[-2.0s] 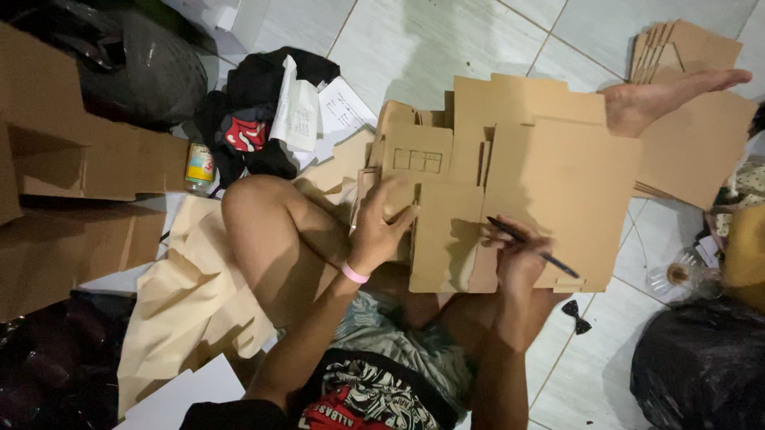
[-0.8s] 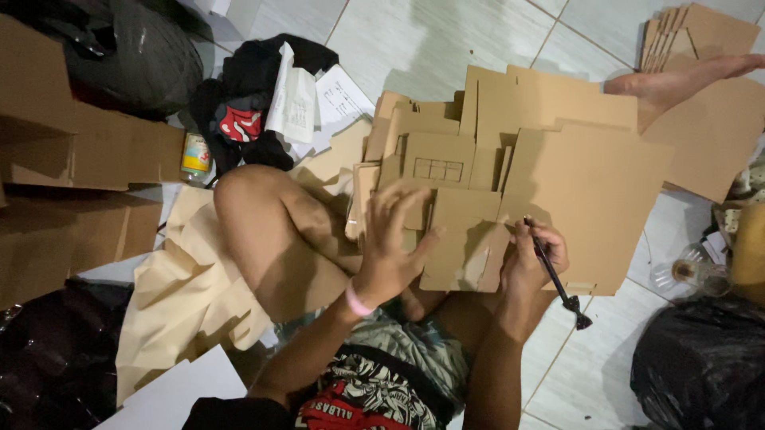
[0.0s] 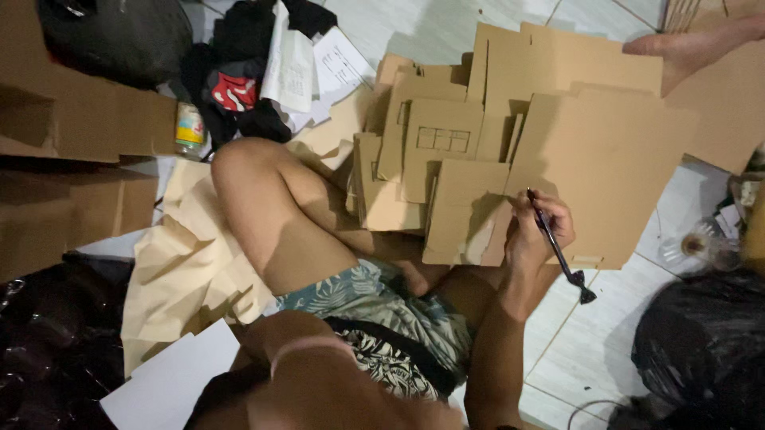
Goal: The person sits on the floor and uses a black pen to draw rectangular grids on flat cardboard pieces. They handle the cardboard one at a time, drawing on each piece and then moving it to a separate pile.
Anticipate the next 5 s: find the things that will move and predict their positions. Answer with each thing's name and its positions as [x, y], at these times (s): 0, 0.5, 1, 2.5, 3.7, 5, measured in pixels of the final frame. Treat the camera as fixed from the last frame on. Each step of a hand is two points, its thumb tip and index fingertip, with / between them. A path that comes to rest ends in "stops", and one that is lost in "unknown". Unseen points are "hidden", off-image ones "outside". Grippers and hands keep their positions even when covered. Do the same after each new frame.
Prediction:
black pen: [550, 235] [544, 231] [540, 222] [551, 197] [546, 207] [548, 204]
flat cardboard box blank: [564, 182] [566, 181] [583, 162] [584, 145] stops
left hand: outside/[436, 343] [443, 233]/[422, 190] [453, 157]/[457, 127] [458, 154]/[463, 132] [456, 157]/[461, 137] [455, 159]/[460, 138]
right hand: [524, 199]/[534, 204] [512, 197]/[524, 202] [503, 176]/[508, 191] [511, 150]/[513, 167] [505, 162]/[509, 182] [508, 161]/[509, 178]

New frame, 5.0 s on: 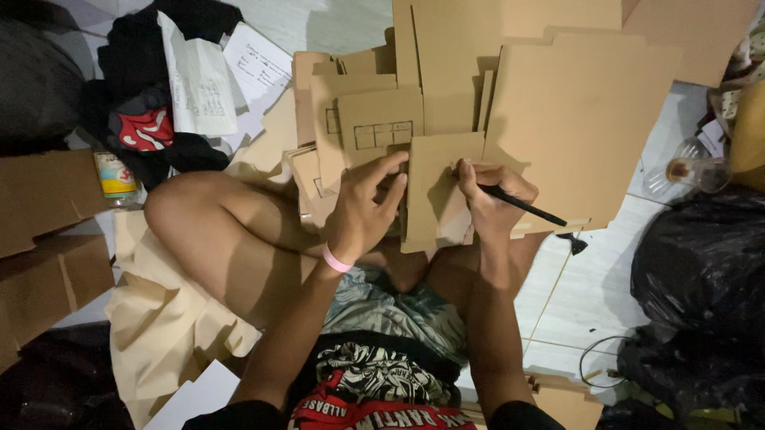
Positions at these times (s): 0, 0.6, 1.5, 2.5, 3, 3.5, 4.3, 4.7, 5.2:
black pen: [519, 203] [519, 202] [521, 203] [522, 205] [474, 251] [505, 220] [504, 217] [506, 214] [499, 224]
flat cardboard box blank: [544, 141] [546, 141] [545, 145] [545, 148] [545, 174] [585, 186] stops
flat cardboard box blank: hidden hidden hidden hidden [491, 125] [512, 130] stops
right hand: [465, 162]/[472, 180] [464, 163]/[472, 181] [467, 163]/[473, 179] [475, 165]/[479, 183] [422, 231]/[431, 246] [455, 176]/[462, 192] [456, 175]/[463, 191] [455, 178]/[461, 193] [446, 186]/[454, 203]

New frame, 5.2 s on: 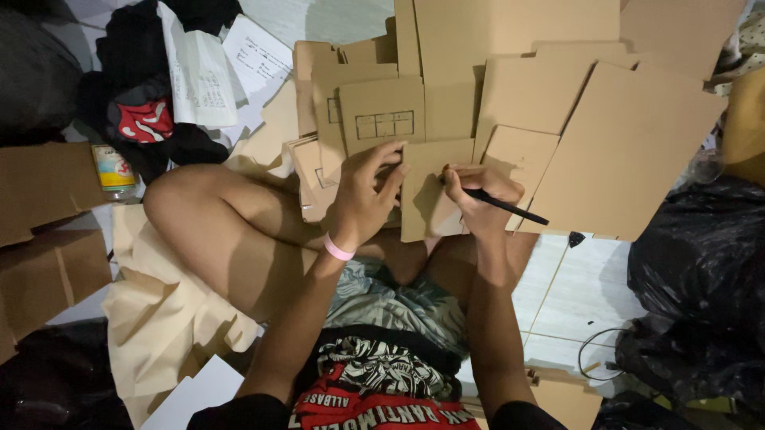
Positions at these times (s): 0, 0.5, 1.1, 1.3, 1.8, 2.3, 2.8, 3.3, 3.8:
black pen: [502, 204] [500, 203] [502, 202] [506, 201] [505, 201] [509, 201] [516, 200] [530, 202] [475, 151]
flat cardboard box blank: [518, 107] [517, 108] [517, 108] [517, 108] [517, 107] [517, 108] [518, 108] [518, 107] [538, 110]
flat cardboard blank with drawn grid: [457, 47] [457, 47] [457, 47] [457, 47] [457, 47] [457, 47] [457, 47] [457, 47] [474, 63]
left hand: [407, 167]/[403, 141] [407, 166]/[403, 140] [407, 167]/[404, 140] [408, 168]/[404, 141] [408, 167]/[404, 140] [408, 168]/[405, 141] [408, 170]/[405, 142] [412, 187]/[407, 147] [365, 131]/[330, 95]
right hand: [449, 168]/[457, 184] [450, 168]/[458, 181] [453, 166]/[461, 178] [454, 165]/[461, 178] [456, 166]/[463, 177] [457, 166]/[466, 181] [462, 165]/[468, 181] [473, 171]/[480, 187] [416, 122]/[425, 137]

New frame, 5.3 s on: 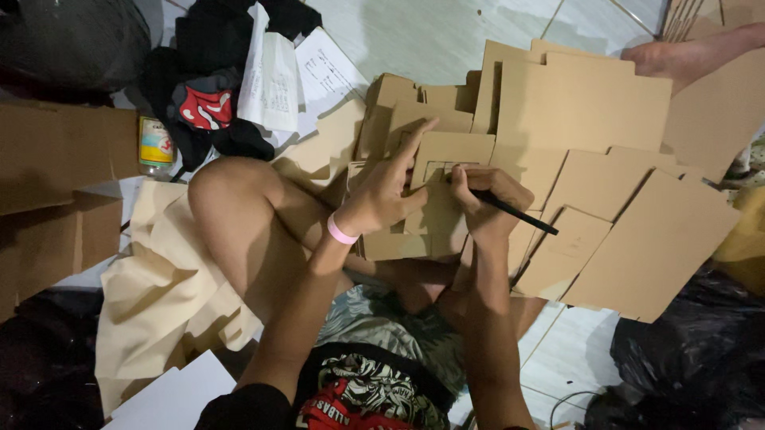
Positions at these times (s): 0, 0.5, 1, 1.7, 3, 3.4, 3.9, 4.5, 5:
black pen: [512, 210] [513, 210] [514, 212] [522, 209] [523, 210] [537, 209] [531, 216] stops
left hand: [429, 191]/[436, 114] [427, 192]/[435, 118] [428, 195]/[435, 122] [430, 194]/[436, 121] [432, 197]/[438, 122] [431, 198]/[436, 126] [430, 198]/[428, 126] stops
right hand: [457, 168]/[464, 180] [459, 170]/[464, 182] [462, 171]/[467, 181] [466, 170]/[470, 179] [470, 170]/[475, 181] [480, 172]/[484, 182] [483, 177]/[486, 187] stops

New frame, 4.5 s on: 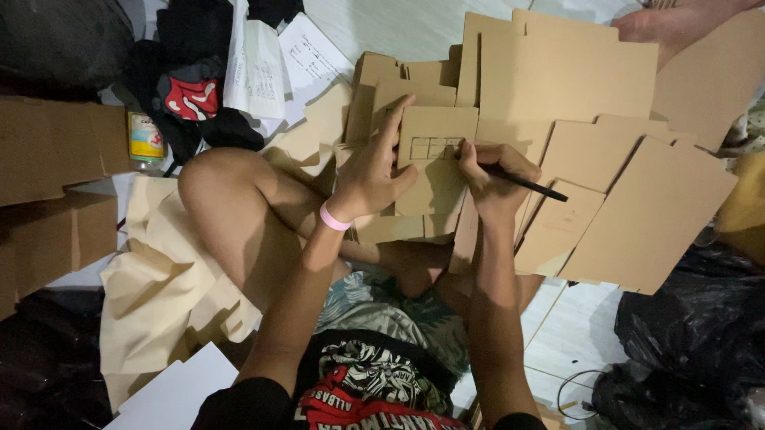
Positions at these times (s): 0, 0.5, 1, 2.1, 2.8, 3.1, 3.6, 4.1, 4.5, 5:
black pen: [519, 180] [517, 181] [518, 182] [485, 180] [472, 167] stops
flat cardboard blank with drawn grid: [530, 98] [529, 98] [529, 99] [534, 114] stops
flat cardboard blank with drawn grid: [470, 70] [470, 70] [470, 70] [473, 101] [466, 95] stops
left hand: [415, 169]/[407, 93] [413, 170]/[406, 95] [413, 170]/[407, 97] [389, 151]/[373, 112] [378, 135]/[367, 98] stops
right hand: [467, 142]/[471, 152] [466, 143]/[470, 155] [466, 147]/[471, 158] [427, 144]/[435, 153] [416, 136]/[424, 147] [417, 138]/[423, 146] [418, 137]/[426, 144] stops

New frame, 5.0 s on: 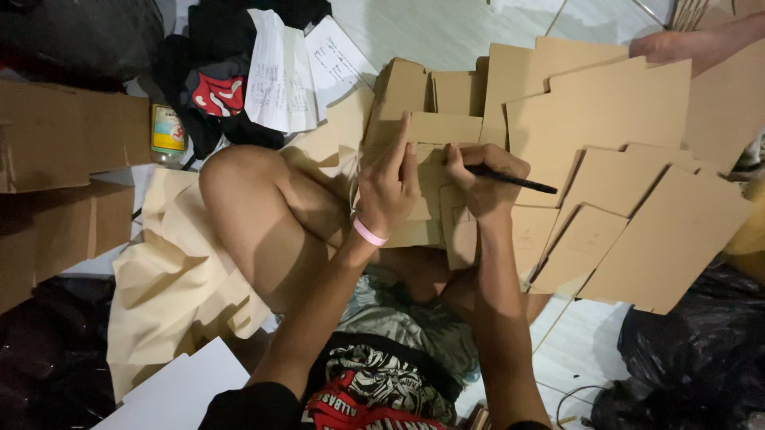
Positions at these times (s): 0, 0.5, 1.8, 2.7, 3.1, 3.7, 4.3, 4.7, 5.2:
black pen: [507, 178] [506, 178] [526, 187] [527, 185] [569, 188] [608, 209] [646, 226] [651, 221] [617, 205]
flat cardboard blank with drawn grid: [556, 129] [556, 129] [556, 129] [556, 129] [579, 132] [642, 154] stops
flat cardboard blank with drawn grid: [494, 110] [493, 112] [501, 114] [503, 118] [515, 128] [544, 147] stops
left hand: [410, 144]/[404, 111] [411, 144]/[407, 112] [416, 148]/[411, 116] [418, 149]/[412, 118] [428, 166]/[424, 136] [589, 199]/[576, 190] [575, 199]/[572, 185] [580, 195]/[583, 184] [597, 187]/[601, 181]
right hand: [452, 148]/[459, 157] [453, 148]/[462, 158] [471, 151]/[477, 163] [473, 152]/[480, 164] [534, 152]/[533, 175] [614, 185]/[588, 180] [667, 205]/[631, 189] [681, 193]/[639, 179] [648, 180]/[596, 170]

